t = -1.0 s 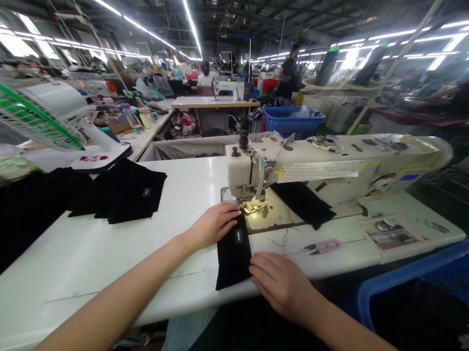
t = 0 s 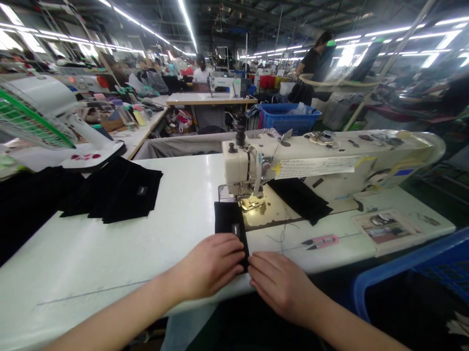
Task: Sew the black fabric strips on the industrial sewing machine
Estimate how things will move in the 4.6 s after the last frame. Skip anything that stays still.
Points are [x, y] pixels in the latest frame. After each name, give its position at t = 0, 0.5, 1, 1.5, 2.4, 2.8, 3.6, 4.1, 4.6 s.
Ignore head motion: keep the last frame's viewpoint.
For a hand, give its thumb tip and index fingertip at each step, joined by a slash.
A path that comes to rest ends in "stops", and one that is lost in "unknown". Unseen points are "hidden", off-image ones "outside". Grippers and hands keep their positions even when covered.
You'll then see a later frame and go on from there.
black fabric strip with label: [230, 237] [230, 234] [230, 220] [228, 206] [222, 191] [221, 188] [221, 188] [216, 194] [214, 202]
left hand: [240, 265]/[247, 256] [238, 284]/[249, 270] [237, 263]/[247, 250] [235, 242]/[244, 233] [232, 215]/[239, 209] [232, 213]/[239, 207] [231, 212]/[239, 208] [228, 224]/[232, 209] [208, 193]/[202, 195]
right hand: [254, 281]/[247, 272] [253, 276]/[247, 271] [249, 253]/[246, 250] [246, 234]/[244, 232] [243, 220]/[241, 214] [246, 228]/[244, 222] [248, 234]/[245, 228] [249, 250]/[244, 244] [251, 253]/[244, 244]

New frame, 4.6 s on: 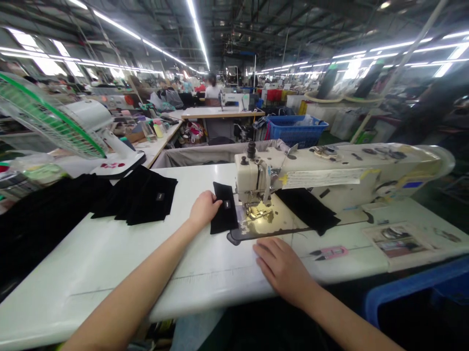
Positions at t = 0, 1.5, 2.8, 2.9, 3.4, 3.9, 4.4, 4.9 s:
black fabric strip with label: [224, 209] [157, 199] stops
black fabric strip with label: [308, 209] [289, 270] [238, 264] [238, 258] [239, 262] [241, 255] [241, 255] [240, 246]
left hand: [218, 200]/[213, 201] [293, 267]/[293, 263] [244, 215]/[241, 218] [243, 216]/[243, 218] [243, 230]/[250, 226] [245, 225]/[251, 220] [244, 224]/[252, 220] [248, 253]/[255, 247]
right hand: [259, 259]/[252, 250] [311, 239]/[300, 239] [252, 291]/[252, 316] [249, 300]/[259, 318] [264, 290]/[252, 281] [267, 279]/[254, 273] [266, 277]/[254, 272] [265, 287]/[257, 277]

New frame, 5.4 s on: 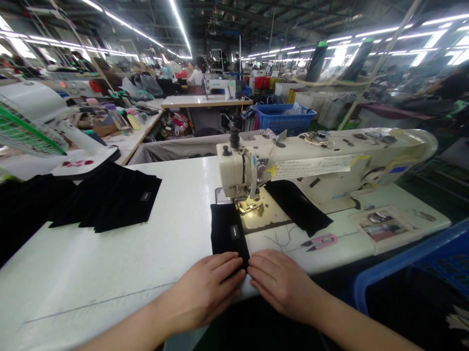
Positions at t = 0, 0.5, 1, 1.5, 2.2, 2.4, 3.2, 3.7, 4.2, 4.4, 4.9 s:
black fabric strip with label: [229, 238] [228, 222] [224, 209] [221, 199] [218, 190] [217, 191] [204, 211] [204, 219] [142, 200] [131, 202] [131, 202]
black fabric strip with label: [298, 206] [298, 206] [298, 206] [298, 206] [298, 206] [298, 206] [298, 206] [298, 206] [298, 206] [294, 199] [311, 206]
left hand: [237, 288]/[249, 275] [235, 267]/[245, 256] [232, 248]/[241, 240] [230, 230]/[237, 225] [228, 215]/[235, 211] [228, 215]/[235, 210] [219, 236]/[225, 227] [199, 204]/[194, 207] [146, 182]/[132, 180] [175, 197]/[170, 182] [265, 239]/[271, 234]
right hand: [255, 281]/[246, 275] [249, 259]/[243, 254] [244, 241]/[239, 237] [242, 227]/[240, 224] [245, 228]/[242, 224] [248, 237]/[244, 232] [250, 243]/[243, 237] [251, 242]/[244, 238] [287, 212]/[287, 212] [297, 210]/[300, 211] [308, 231]/[302, 229]

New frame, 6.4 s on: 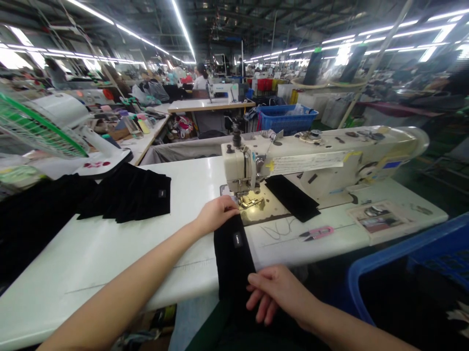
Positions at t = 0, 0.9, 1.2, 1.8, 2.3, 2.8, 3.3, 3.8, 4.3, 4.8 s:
black fabric strip with label: [234, 253] [232, 236] [231, 234] [232, 233] [232, 226] [231, 220] [229, 206] [225, 196] [223, 189] [222, 186]
left hand: [241, 210]/[238, 213] [236, 216]/[244, 211] [236, 215]/[244, 210] [236, 214]/[244, 209] [241, 274]/[252, 261] [239, 267]/[251, 254] [237, 246]/[247, 236] [234, 229]/[243, 222] [233, 214]/[239, 209] [233, 209]/[239, 205]
right hand: [244, 276]/[251, 300] [258, 261]/[247, 256] [258, 260]/[246, 255] [257, 260]/[246, 253] [257, 268]/[249, 261] [254, 259]/[247, 255] [248, 237]/[243, 235] [246, 224]/[243, 221] [243, 215]/[241, 212] [246, 218]/[244, 216]

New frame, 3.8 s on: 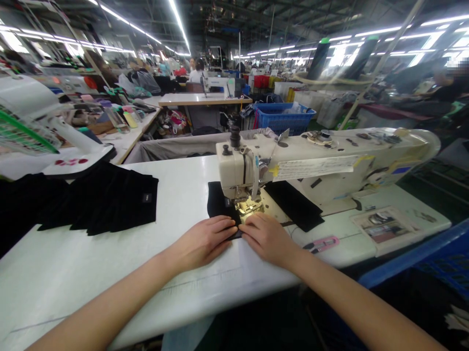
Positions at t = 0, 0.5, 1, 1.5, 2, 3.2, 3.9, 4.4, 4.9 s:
black fabric strip with label: [221, 206] [218, 197] [217, 193] [216, 193] [213, 194] [125, 197] [123, 203] stops
black fabric strip with label: [294, 205] [294, 205] [294, 205] [294, 205] [294, 205] [294, 205] [295, 201] [285, 277] [228, 280]
left hand: [231, 242]/[240, 233] [229, 224]/[236, 218] [229, 218]/[236, 213] [229, 217]/[237, 211] [228, 218]/[235, 212] [135, 191]/[123, 177] [232, 258]/[245, 244] [258, 234]/[252, 231] [230, 219]/[225, 221]
right hand: [243, 235]/[240, 232] [241, 224]/[238, 220] [244, 228]/[241, 225] [245, 229]/[242, 226] [247, 242]/[238, 235] [256, 231]/[252, 232] [310, 195]/[307, 199] [297, 250]/[296, 260] [247, 298]/[250, 318]

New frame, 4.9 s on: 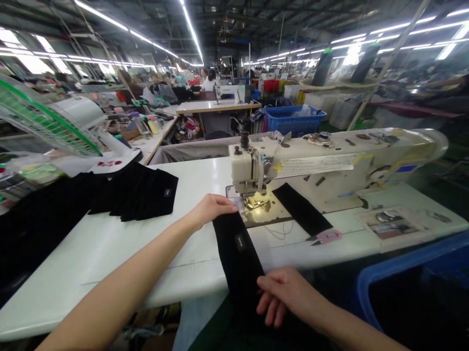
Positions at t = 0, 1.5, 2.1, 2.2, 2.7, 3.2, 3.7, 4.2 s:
black fabric strip with label: [237, 255] [239, 239] [239, 238] [239, 238] [238, 230] [237, 222] [236, 212] [234, 202]
left hand: [239, 209]/[235, 212] [243, 217]/[248, 210] [242, 215]/[247, 209] [242, 216]/[247, 211] [245, 278]/[259, 266] [244, 266]/[257, 255] [244, 252]/[256, 243] [242, 237]/[252, 231]
right hand: [253, 273]/[256, 293] [262, 262]/[253, 256] [260, 263]/[251, 256] [261, 265]/[253, 257] [263, 270]/[254, 263] [259, 257]/[253, 253] [256, 244]/[250, 240] [252, 233]/[247, 227]

